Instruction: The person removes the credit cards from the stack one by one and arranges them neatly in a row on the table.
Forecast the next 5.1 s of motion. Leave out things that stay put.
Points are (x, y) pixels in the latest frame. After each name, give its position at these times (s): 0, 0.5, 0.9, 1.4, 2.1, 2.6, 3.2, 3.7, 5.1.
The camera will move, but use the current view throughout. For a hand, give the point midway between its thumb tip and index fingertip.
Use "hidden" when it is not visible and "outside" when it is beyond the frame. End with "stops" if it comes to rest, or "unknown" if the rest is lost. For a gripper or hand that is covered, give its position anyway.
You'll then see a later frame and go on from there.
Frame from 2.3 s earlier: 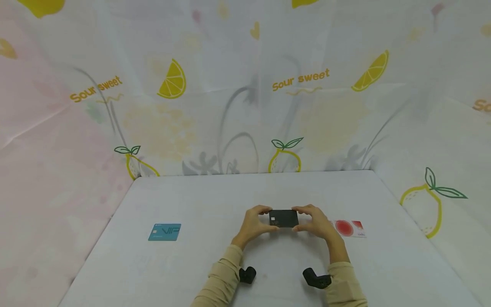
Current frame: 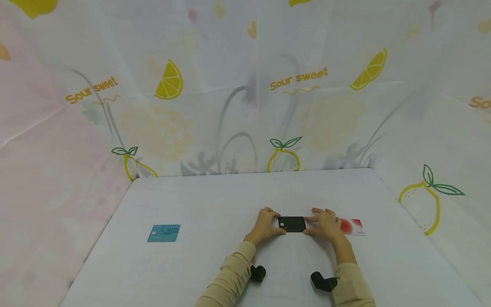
left hand: (280, 226) (279, 226) (279, 229) (280, 230) (279, 230) (279, 230) (279, 231) (278, 229) (236, 217)
right hand: (301, 226) (303, 228) (303, 228) (303, 228) (303, 227) (295, 227) (296, 231) (291, 220) (250, 216)

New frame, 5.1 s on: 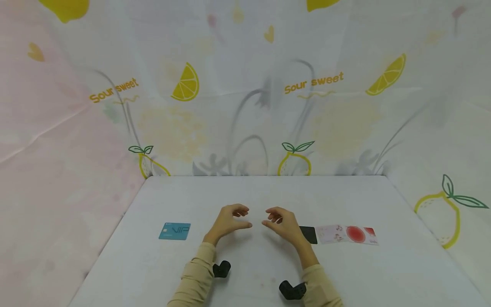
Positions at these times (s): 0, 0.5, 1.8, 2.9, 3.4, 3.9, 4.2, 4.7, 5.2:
left hand: (246, 218) (235, 215) (199, 215) (174, 221) (165, 227) (167, 228) (167, 231) stops
right hand: (260, 218) (254, 218) (230, 217) (206, 217) (198, 218) (189, 219) (186, 224) (180, 232) (180, 233)

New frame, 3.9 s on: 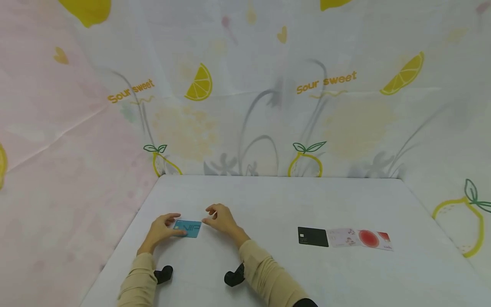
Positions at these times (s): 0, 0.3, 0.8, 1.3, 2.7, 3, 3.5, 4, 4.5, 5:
teal VIP card: (186, 229) (186, 229) (186, 228) (186, 228) (184, 228) (186, 228) (187, 224) (194, 222) (206, 222) (214, 223)
left hand: (178, 225) (178, 228) (180, 230) (179, 230) (179, 230) (178, 230) (177, 227) (181, 225) (191, 225) (199, 226)
right hand: (200, 217) (196, 221) (191, 229) (190, 230) (185, 230) (187, 229) (190, 226) (200, 223) (210, 224) (219, 225)

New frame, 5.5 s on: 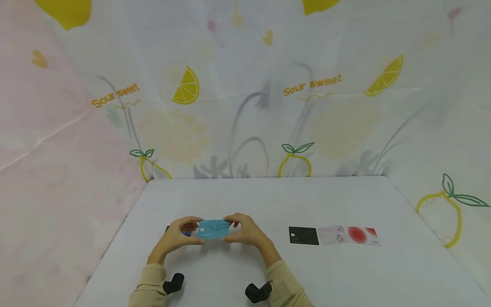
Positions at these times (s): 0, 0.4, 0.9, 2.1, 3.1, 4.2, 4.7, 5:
teal VIP card: (213, 229) (220, 228) (227, 228) (243, 228) (252, 228) (260, 230) stops
left hand: (198, 232) (205, 232) (212, 231) (230, 231) (238, 230) (246, 233) stops
right hand: (218, 231) (225, 230) (232, 229) (248, 229) (256, 229) (264, 231) (267, 233) (268, 233)

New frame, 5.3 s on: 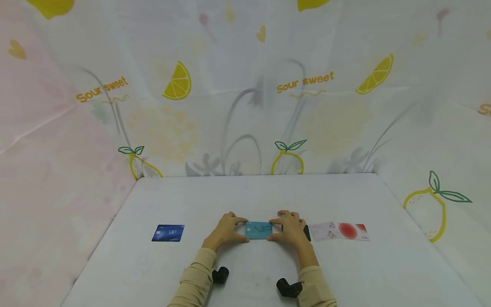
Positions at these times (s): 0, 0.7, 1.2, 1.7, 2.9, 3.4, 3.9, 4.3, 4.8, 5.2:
right hand: (264, 230) (271, 231) (273, 230) (275, 231) (277, 233) (277, 233) (277, 232) (277, 232) (277, 233) (277, 224)

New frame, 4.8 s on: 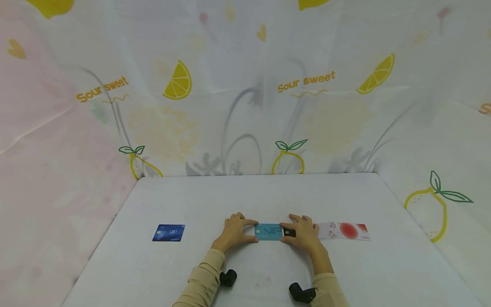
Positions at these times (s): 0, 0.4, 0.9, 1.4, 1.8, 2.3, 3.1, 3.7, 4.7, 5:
left hand: (254, 233) (250, 230) (239, 224) (226, 221) (217, 218) (202, 218) (183, 221) (172, 224) (161, 233) (159, 235)
right hand: (277, 233) (278, 224) (268, 216) (256, 214) (245, 212) (229, 213) (211, 211) (199, 213) (180, 225) (178, 230)

